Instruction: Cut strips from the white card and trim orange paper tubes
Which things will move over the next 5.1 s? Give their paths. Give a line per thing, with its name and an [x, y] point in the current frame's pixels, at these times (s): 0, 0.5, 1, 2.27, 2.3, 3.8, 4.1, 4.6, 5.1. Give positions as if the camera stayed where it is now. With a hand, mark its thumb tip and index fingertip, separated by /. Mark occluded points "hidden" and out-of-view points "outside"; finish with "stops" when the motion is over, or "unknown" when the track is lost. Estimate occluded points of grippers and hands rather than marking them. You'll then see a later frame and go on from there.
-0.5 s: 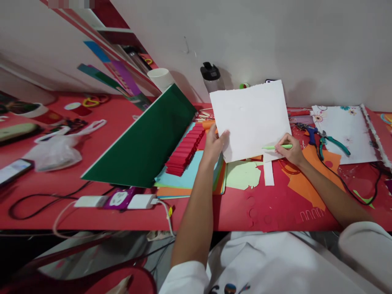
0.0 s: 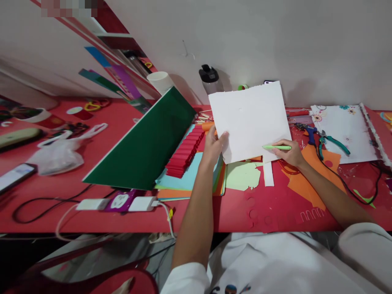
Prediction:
large white card: [249, 122] [250, 123] [250, 124] [249, 121] [249, 120] [229, 98] [218, 97] [217, 91] [216, 91]
light green pen: [277, 147] [277, 149] [276, 148] [285, 145] [289, 142] [293, 135] [298, 130] [295, 133] [298, 129]
left hand: [230, 131]/[226, 125] [231, 131]/[226, 125] [230, 131]/[225, 125] [229, 131]/[224, 125] [228, 131]/[223, 125] [215, 123]/[208, 121] [217, 125]/[213, 122] [221, 125]/[218, 122] [220, 126]/[216, 122]
right hand: [272, 149]/[271, 147] [271, 150]/[271, 149] [272, 151]/[271, 150] [281, 147]/[280, 146] [285, 142]/[284, 142] [283, 145]/[283, 143] [285, 144]/[286, 141] [285, 145]/[285, 142] [290, 139]/[285, 138]

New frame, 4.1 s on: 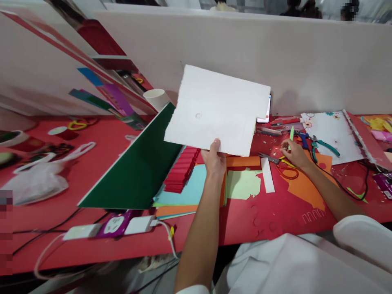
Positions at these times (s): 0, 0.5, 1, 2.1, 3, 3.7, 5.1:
large white card: [217, 111] [216, 106] stops
light green pen: [292, 136] [289, 139] [291, 136] [294, 135] [300, 147] [297, 148] [289, 144]
right hand: [281, 150]/[282, 147] [281, 151]/[281, 148] [285, 145]/[280, 144] [283, 150]/[283, 145] [295, 144]/[297, 149] [293, 147]/[292, 150] [285, 142]/[287, 150]

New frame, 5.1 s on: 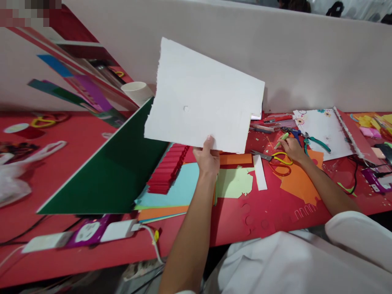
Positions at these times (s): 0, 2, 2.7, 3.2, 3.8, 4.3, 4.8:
large white card: [203, 98] [211, 112] [178, 107] [170, 110] [185, 110] [190, 113] [193, 111]
light green pen: [281, 140] [275, 146] stops
yellow and orange scissors: [274, 160] [274, 160] [275, 154] [267, 149] [263, 155] stops
left hand: [210, 134]/[206, 134] [242, 143]/[244, 146] [228, 136]/[231, 139] [224, 134]/[227, 137] [235, 139]/[238, 137] [235, 138]/[239, 133] [237, 139]/[240, 134]
right hand: [278, 139]/[279, 147] [271, 160]/[268, 152] [272, 154]/[269, 150] [262, 162]/[261, 144] [260, 159]/[254, 155] stops

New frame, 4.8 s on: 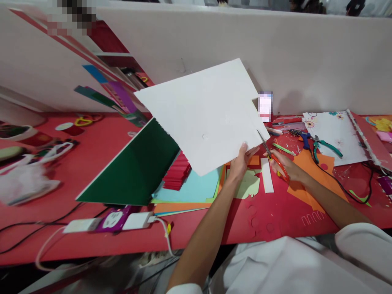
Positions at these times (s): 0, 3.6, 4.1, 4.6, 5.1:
large white card: [205, 114] hidden [216, 121] stops
right hand: [266, 160]/[264, 158] [266, 160]/[269, 152] [274, 157]/[266, 145] [270, 155]/[267, 145] [267, 158]/[268, 146]

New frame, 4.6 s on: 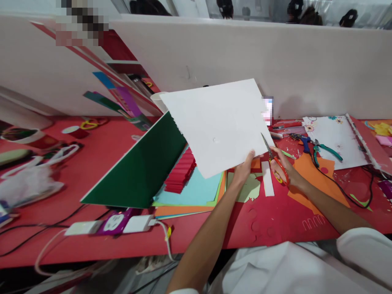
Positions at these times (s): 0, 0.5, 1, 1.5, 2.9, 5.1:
large white card: [219, 125] [220, 126] [221, 127] [222, 126] [221, 125] [227, 128]
left hand: [253, 150]/[260, 153] [254, 151]/[261, 155] [256, 151]/[264, 160] [256, 151]/[264, 160] [257, 153]/[265, 163] [262, 155]/[268, 167]
right hand: [270, 159]/[268, 148] [268, 161]/[269, 150] [269, 160]/[272, 155] [268, 161]/[272, 155] [272, 157]/[274, 155] [273, 157]/[276, 154]

